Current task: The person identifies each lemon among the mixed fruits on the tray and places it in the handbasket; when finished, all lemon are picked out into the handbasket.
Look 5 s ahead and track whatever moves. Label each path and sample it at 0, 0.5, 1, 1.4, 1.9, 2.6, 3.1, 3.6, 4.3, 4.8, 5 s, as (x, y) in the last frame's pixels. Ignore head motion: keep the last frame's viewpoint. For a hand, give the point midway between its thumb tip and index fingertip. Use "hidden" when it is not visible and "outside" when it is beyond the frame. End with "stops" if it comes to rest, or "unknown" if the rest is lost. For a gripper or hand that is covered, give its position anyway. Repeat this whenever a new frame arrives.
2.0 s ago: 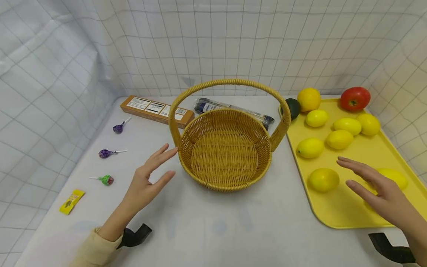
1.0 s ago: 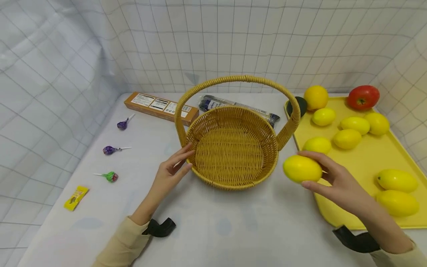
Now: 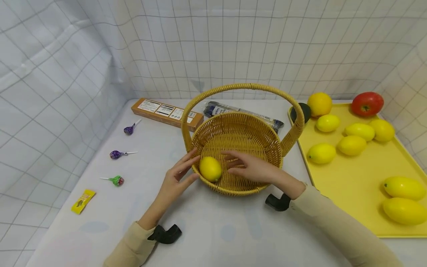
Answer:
yellow lemon: (404, 211) (404, 211) (399, 213) (345, 196) (240, 173) (220, 168) (213, 151) stops
yellow lemon: (404, 188) (404, 188) (404, 188) (404, 188) (404, 188) (404, 188) (404, 188) (392, 192) (253, 169) (223, 176) (218, 173)
right hand: (219, 163) (353, 173) (379, 201) (330, 194) (230, 172) (218, 165) (359, 167) (370, 183) (241, 172) (212, 175) (209, 171)

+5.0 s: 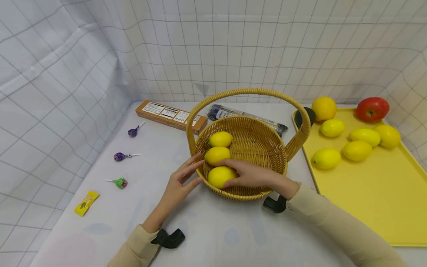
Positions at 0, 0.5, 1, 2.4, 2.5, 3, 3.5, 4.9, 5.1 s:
yellow lemon: (326, 158) (326, 158) (325, 157) (247, 161) (248, 157) (251, 137) stops
yellow lemon: (357, 151) (357, 151) (357, 151) (357, 151) (357, 151) (357, 151) (356, 150) (244, 157) (241, 155)
right hand: (213, 174) (285, 189) (320, 149) (234, 155) (236, 149) (301, 173) (344, 147) (233, 157) (234, 153)

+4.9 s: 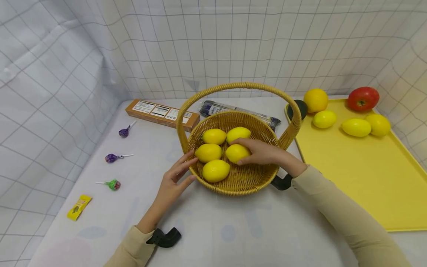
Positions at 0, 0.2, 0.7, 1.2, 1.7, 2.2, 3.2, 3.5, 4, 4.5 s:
yellow lemon: (238, 154) (234, 152) (231, 145) stops
yellow lemon: (356, 127) (356, 127) (356, 127) (356, 127) (353, 132) (297, 169) (237, 164) (239, 166) (241, 162) (241, 162)
yellow lemon: (378, 125) (378, 125) (378, 125) (378, 125) (378, 125) (378, 125) (378, 125) (378, 125) (366, 126) (360, 127)
right hand: (227, 153) (228, 150) (265, 173) (346, 112) (340, 125) (290, 161) (225, 162) (232, 159) (342, 124) (348, 121)

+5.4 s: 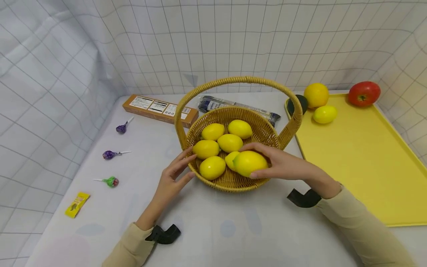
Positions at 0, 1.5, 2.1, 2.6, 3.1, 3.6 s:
yellow lemon: (250, 164) (237, 177) stops
yellow lemon: (324, 114) (324, 114) (322, 126) (280, 170) (258, 160) (264, 157)
right hand: (238, 165) (329, 99) (317, 119) (269, 160) (244, 156) (253, 147)

